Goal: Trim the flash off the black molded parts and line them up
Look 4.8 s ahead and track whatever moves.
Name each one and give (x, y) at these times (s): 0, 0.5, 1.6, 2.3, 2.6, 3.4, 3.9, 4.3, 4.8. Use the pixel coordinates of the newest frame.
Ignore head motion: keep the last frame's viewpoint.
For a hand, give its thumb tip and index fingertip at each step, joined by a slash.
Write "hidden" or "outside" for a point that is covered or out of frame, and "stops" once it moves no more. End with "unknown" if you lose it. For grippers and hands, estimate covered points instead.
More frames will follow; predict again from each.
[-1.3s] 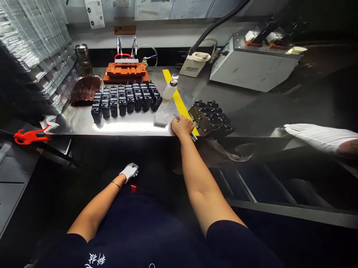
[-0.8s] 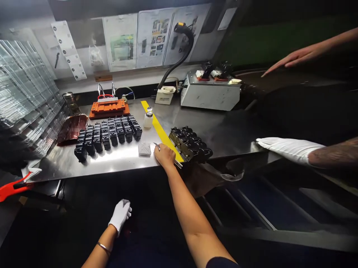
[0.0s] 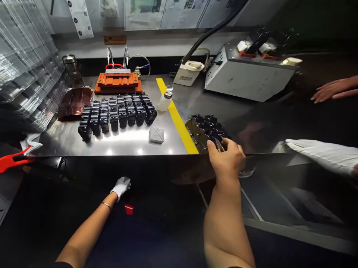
black molded plastic part: (219, 132) (157, 141) (128, 168) (127, 171) (125, 165) (120, 166) (116, 162) (115, 164) (120, 165)
slim metal trimming knife: hidden hidden hidden (146, 159) (148, 155) (151, 146) (147, 147) (186, 138) (160, 143)
folded white wiping cloth: (157, 135) hidden (168, 91) (124, 155) (128, 146) (126, 140) (122, 139) (176, 127) (175, 132)
left hand: (134, 179)/(133, 179) (142, 163)/(140, 152) (122, 168)/(131, 169) (117, 159)/(130, 157) (114, 158)/(128, 157) (109, 159)/(122, 154) (106, 156)/(122, 154) (98, 161)/(124, 162) unknown
right hand: (210, 142)/(220, 136) (162, 160)/(167, 151) (163, 99)/(167, 93) (128, 155)/(125, 143) (128, 154)/(126, 142) (121, 156)/(121, 140) (122, 148)/(123, 134) (170, 133)/(178, 123) (156, 140)/(154, 142)

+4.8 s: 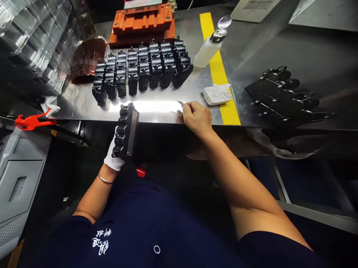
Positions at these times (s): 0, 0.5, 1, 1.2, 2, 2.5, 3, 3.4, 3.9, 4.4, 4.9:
slim metal trimming knife: (189, 109) (176, 116) (179, 112) (180, 112) (178, 119) (180, 125) (178, 125) (178, 125) (178, 126) (180, 124) (179, 133)
right hand: (184, 106)/(182, 109) (158, 113)/(161, 117) (155, 111)/(159, 115) (157, 110)/(161, 114) (158, 114)/(163, 119) (157, 125)/(164, 129) (155, 126)/(162, 129) (154, 126)/(162, 129) (155, 124)/(163, 128) (157, 123)/(163, 127) (160, 128)/(163, 133)

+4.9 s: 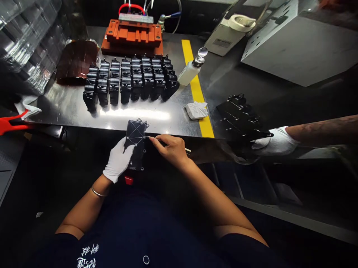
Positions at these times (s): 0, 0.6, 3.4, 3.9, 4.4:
black molded plastic part: (135, 144) (135, 145) hidden (86, 150) (88, 160)
slim metal trimming knife: (168, 144) (165, 150) (129, 164) (132, 163) (132, 160)
right hand: (151, 138)/(153, 142) (147, 143)/(150, 147) (126, 160)/(123, 160) (130, 162)/(127, 161) (130, 158)/(128, 160)

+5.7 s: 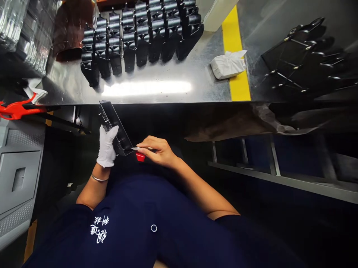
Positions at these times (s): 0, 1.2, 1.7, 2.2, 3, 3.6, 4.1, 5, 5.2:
black molded plastic part: hidden (129, 156) (137, 151) (138, 133) (140, 143) (139, 141) (139, 147) (140, 152) (141, 150)
slim metal trimming knife: (143, 150) (155, 123) (158, 127) (170, 122) (178, 135) (172, 138) (180, 135) (170, 140) (169, 140)
right hand: (139, 151)/(136, 149) (152, 123)/(148, 124) (153, 125)/(147, 128) (164, 123)/(158, 128) (153, 150)/(167, 144) (155, 146)/(164, 144) (157, 136)/(159, 141) (154, 164)/(164, 150) (155, 162)/(161, 147)

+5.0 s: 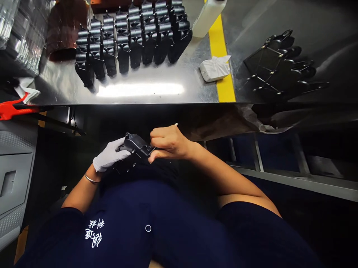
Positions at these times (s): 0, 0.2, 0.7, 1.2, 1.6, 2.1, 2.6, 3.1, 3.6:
black molded plastic part: (134, 151) (136, 150) (133, 149) (135, 130) (116, 132) (122, 137) (122, 138) (125, 145) (123, 144)
slim metal trimming knife: (163, 138) (162, 139) (163, 139) (167, 127) (150, 135) (149, 135) (150, 134) (146, 137) (157, 156)
left hand: (132, 153)/(135, 143) (132, 152)/(136, 141) (132, 149)/(134, 139) (118, 131)/(106, 118) (116, 133)/(117, 126) (118, 136)/(122, 128) (115, 140)/(118, 130) (119, 144)/(121, 138) (120, 152)/(121, 138)
right hand: (148, 163)/(158, 149) (149, 161)/(155, 146) (149, 157)/(163, 149) (147, 128)/(150, 129) (146, 126)/(140, 128) (143, 132)/(141, 132) (147, 130)/(146, 133) (145, 134)/(143, 139) (143, 176)/(153, 164)

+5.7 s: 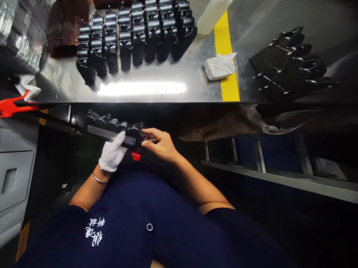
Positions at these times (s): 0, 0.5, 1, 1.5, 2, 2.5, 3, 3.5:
black molded plastic part: (114, 130) (123, 135) (121, 138) (124, 138) (128, 143) (132, 145) (118, 133) (124, 135)
slim metal trimming knife: (151, 139) (154, 134) (149, 146) (155, 137) (166, 126) (159, 141) (145, 129) (146, 134)
left hand: (124, 131)/(124, 126) (120, 132)/(125, 123) (124, 145)/(125, 135) (125, 137)/(129, 131) (123, 137)/(128, 131) (125, 139)/(130, 135) (116, 134)/(120, 123) (119, 135)/(124, 125)
right hand: (143, 140)/(142, 133) (144, 131)/(144, 135) (139, 162)/(146, 152) (141, 143)/(149, 142) (143, 135)/(150, 137) (153, 152)/(157, 158) (141, 130)/(137, 133) (145, 130)/(140, 133)

